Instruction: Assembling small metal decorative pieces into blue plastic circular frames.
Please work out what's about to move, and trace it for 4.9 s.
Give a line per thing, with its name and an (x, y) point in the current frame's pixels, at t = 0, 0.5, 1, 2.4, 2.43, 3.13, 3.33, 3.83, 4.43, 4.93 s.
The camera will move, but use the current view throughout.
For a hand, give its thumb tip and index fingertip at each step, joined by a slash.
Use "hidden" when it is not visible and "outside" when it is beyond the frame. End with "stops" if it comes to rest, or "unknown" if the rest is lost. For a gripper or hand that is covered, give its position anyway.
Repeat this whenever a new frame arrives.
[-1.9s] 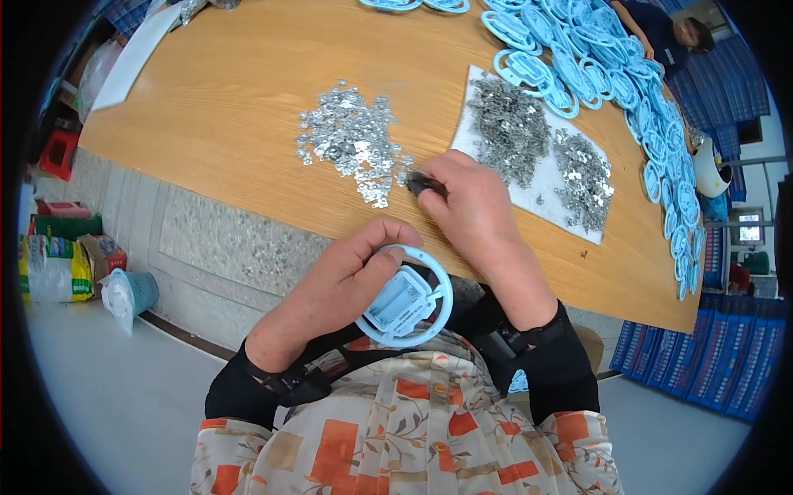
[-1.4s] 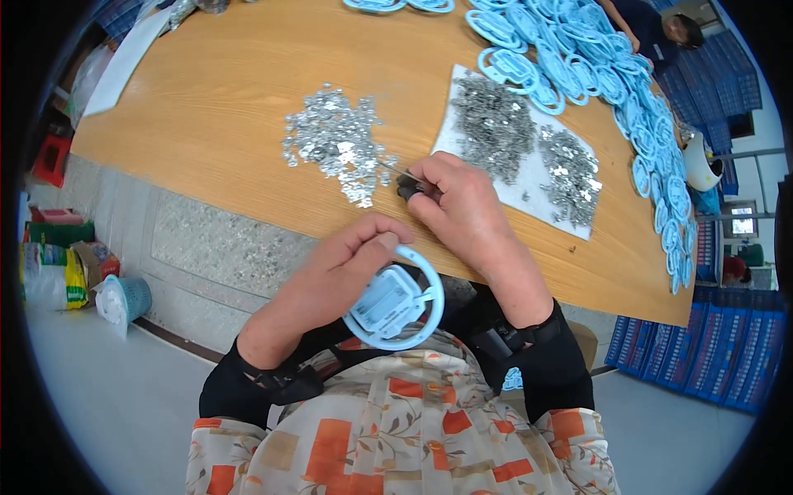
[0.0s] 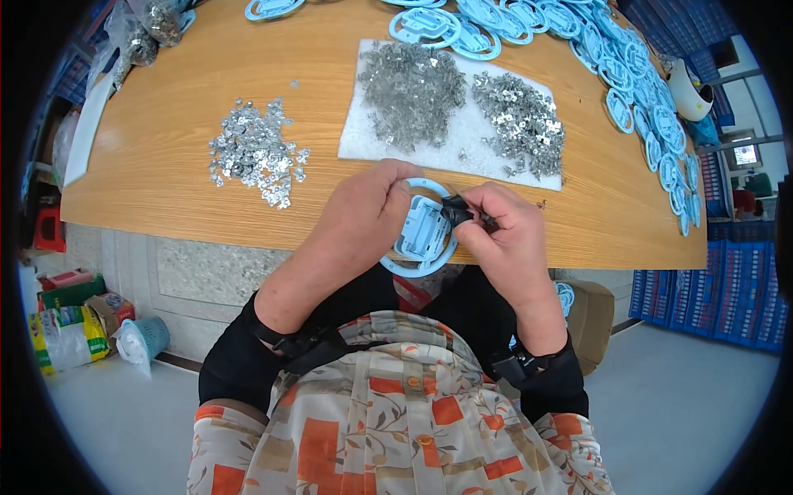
small thin screwdriver: (481, 217) (445, 201) (464, 200) (467, 219) (466, 219) (457, 223) stops
right hand: (463, 223)/(463, 207) (445, 221)/(448, 203) (456, 220)/(459, 203) (478, 239)/(471, 204) (478, 240)/(469, 207) (466, 237)/(453, 213) (465, 239)/(449, 215) (462, 242)/(449, 214) (465, 240)/(449, 211) (467, 237)/(455, 214)

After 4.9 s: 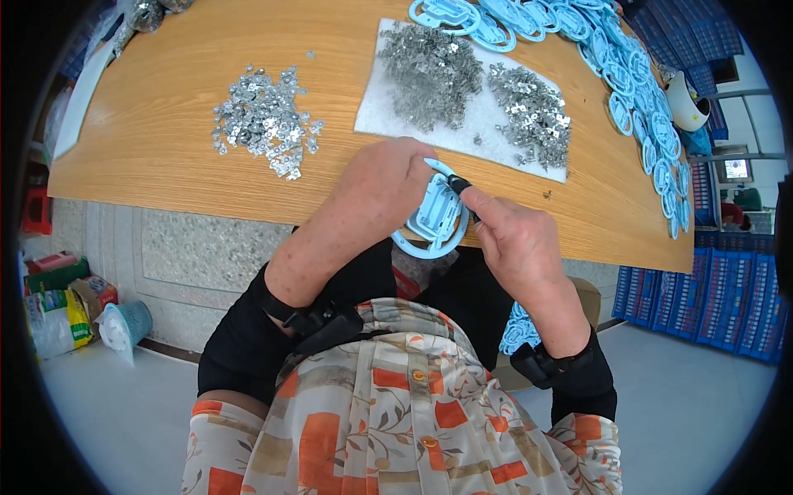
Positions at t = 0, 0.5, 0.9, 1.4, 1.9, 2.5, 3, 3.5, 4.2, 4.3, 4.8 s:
light blue circular plastic frame: (430, 209) (435, 208) (434, 208) (429, 206) (464, 236) (449, 203) (447, 218) (557, 278) hidden hidden hidden
light blue circular plastic frame: (444, 15) (444, 15) (444, 15) (444, 15) (444, 15) (444, 15) (444, 15) (444, 15) (440, 15) (440, 14) outside
small thin screwdriver: (470, 210) (470, 202) (469, 194) (472, 192) (505, 186) (517, 198) (532, 197) hidden hidden hidden (588, 282)
left hand: (419, 159)/(424, 159) (425, 159)/(429, 158) (422, 159)/(426, 156) (417, 158)/(423, 155) (453, 204)/(468, 183) (476, 196)/(497, 195) (474, 202)/(495, 219) (526, 252)/(523, 261) (476, 33)/outside (471, 29)/outside outside
right hand: (478, 221)/(469, 197) (491, 210)/(484, 198) (497, 203)/(492, 200) (498, 205)/(485, 183) (505, 203)/(489, 196) (489, 209)/(492, 187) (507, 208)/(498, 192) (591, 283)/(586, 278) (553, 299)/(549, 298) (552, 295)/(547, 295) (583, 277)/(567, 281)

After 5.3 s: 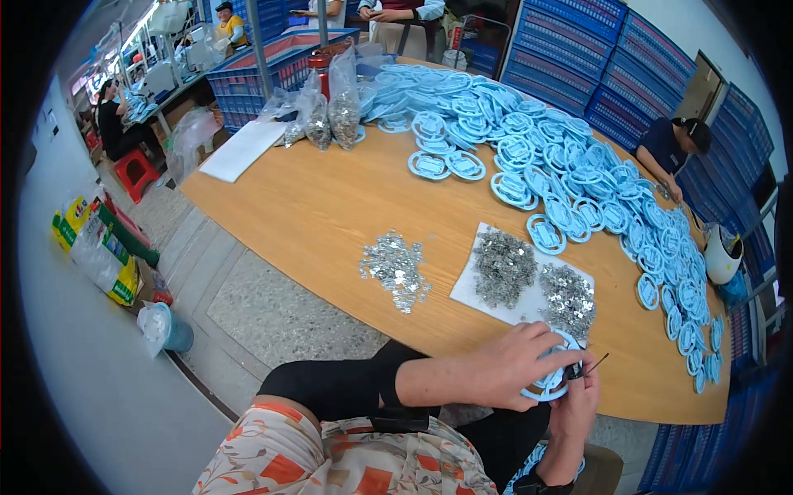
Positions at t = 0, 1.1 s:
light blue circular plastic frame: (549, 366) (490, 348)
small thin screwdriver: (593, 368) (541, 330)
left hand: (535, 397)/(579, 351) (503, 320)/(507, 324)
right hand: (577, 364)/(578, 352) (534, 332)/(539, 321)

